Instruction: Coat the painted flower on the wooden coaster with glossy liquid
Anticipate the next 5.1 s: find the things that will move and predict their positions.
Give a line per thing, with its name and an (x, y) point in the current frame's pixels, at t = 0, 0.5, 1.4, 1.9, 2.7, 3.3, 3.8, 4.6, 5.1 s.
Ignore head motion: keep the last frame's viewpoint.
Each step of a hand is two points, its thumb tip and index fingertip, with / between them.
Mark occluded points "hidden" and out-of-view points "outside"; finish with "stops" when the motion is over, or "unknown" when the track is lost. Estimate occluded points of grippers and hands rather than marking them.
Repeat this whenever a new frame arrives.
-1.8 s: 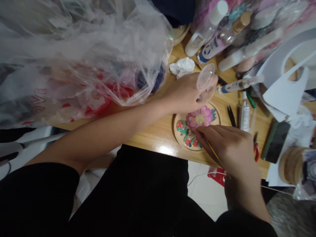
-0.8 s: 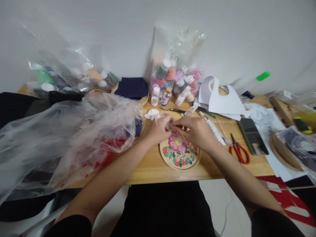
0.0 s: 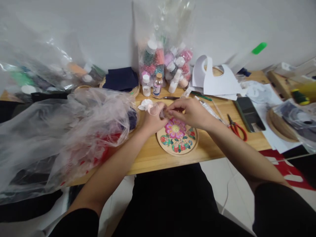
thin wooden stick: (179, 111) (178, 105) (186, 114) (183, 104) (179, 109) (192, 101) (199, 133) (190, 131) (187, 129)
right hand: (170, 112)/(167, 115) (168, 106)/(164, 108) (175, 113)/(175, 116) (170, 109)/(173, 112) (164, 109)/(166, 109) (172, 109)/(175, 110) (179, 136)/(180, 139) (176, 135)/(178, 137) (174, 134)/(176, 136)

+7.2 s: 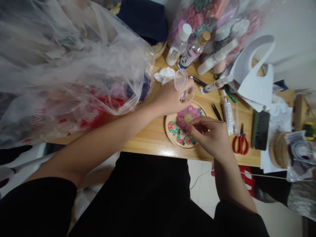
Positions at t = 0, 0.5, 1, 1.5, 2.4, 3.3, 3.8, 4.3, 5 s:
thin wooden stick: (208, 122) (209, 122) (209, 122) (209, 123) (206, 123) (206, 124) (205, 127) (205, 128) (216, 125)
right hand: (186, 125)/(187, 128) (186, 124)/(187, 128) (186, 125)/(188, 128) (187, 125)/(188, 128) (185, 125)/(186, 128) (185, 125)/(187, 129) (185, 127)/(187, 130) (186, 128)/(187, 131) (197, 124)/(197, 127)

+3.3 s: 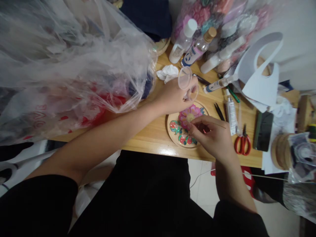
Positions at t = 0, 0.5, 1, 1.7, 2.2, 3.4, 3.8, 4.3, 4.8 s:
small clear plastic cup with hinged lid: (189, 90) (189, 89) (189, 89) (187, 90) (180, 90) (181, 92) stops
thin wooden stick: (208, 124) (208, 127) (207, 128) (220, 125) (218, 94) (231, 99) (240, 95) (242, 91) (228, 92)
right hand: (187, 124)/(189, 128) (187, 126)/(189, 130) (188, 127)/(189, 131) (200, 124)/(200, 127) (203, 89)/(203, 95) (214, 102)/(209, 98) (230, 93)/(220, 91) (239, 92)/(214, 97) (216, 93)/(209, 96)

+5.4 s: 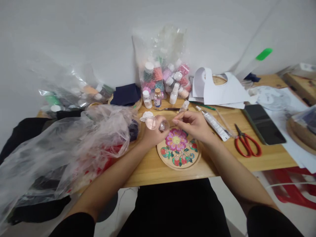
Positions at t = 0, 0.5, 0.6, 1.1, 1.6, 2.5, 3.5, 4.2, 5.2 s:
thin wooden stick: (184, 119) (191, 118) (197, 125) (195, 163) (192, 163) (191, 163) (191, 165) (196, 157) (181, 130)
right hand: (172, 122)/(173, 123) (181, 121)/(185, 123) (186, 129)/(189, 132) (189, 160)/(189, 161) (185, 162)/(183, 163) (184, 162)/(183, 163) (184, 164)/(183, 165) (194, 157)/(193, 159) (177, 133)/(176, 134)

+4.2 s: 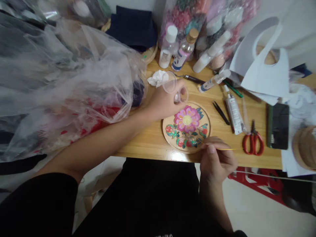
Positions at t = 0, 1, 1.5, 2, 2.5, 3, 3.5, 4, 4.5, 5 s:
small clear plastic cup with hinged lid: (178, 92) (179, 102) (179, 98) (179, 97) (179, 97) (180, 98) (180, 102) (181, 101) stops
thin wooden stick: (213, 147) (208, 111) (238, 146) (208, 152) (205, 152) (217, 154) (209, 113) (216, 116) (200, 152) (198, 153)
left hand: (180, 102)/(182, 97) (184, 107)/(184, 106) (182, 105)/(185, 102) (181, 105)/(184, 100) (182, 105)/(184, 100) (182, 105)/(184, 100) (184, 106)/(185, 105) (184, 106)/(186, 104) (183, 106)/(184, 101) (184, 106)/(185, 101)
right hand: (209, 146)/(208, 148) (200, 113)/(198, 114) (221, 141)/(220, 143) (198, 149)/(199, 151) (196, 150)/(197, 151) (209, 149)/(209, 149) (204, 114)/(202, 115) (206, 115)/(205, 117) (199, 153)/(199, 153) (196, 153)/(197, 154)

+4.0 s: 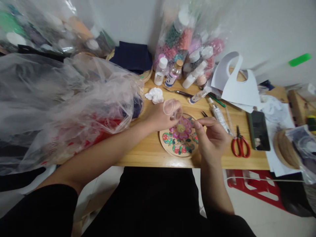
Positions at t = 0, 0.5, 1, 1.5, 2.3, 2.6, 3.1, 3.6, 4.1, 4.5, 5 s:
thin wooden stick: (202, 123) (194, 156) (193, 157) (192, 157) (192, 157) (192, 157) (192, 157) (193, 157) (215, 144) (198, 124) (218, 137)
right hand: (195, 123)/(195, 124) (193, 157)/(193, 157) (191, 158)/(191, 157) (190, 157)/(190, 158) (189, 156)/(190, 157) (190, 157)/(190, 158) (190, 156)/(190, 157) (191, 157)/(190, 157) (206, 141)/(206, 142) (190, 123)/(189, 125) (206, 133)/(205, 136)

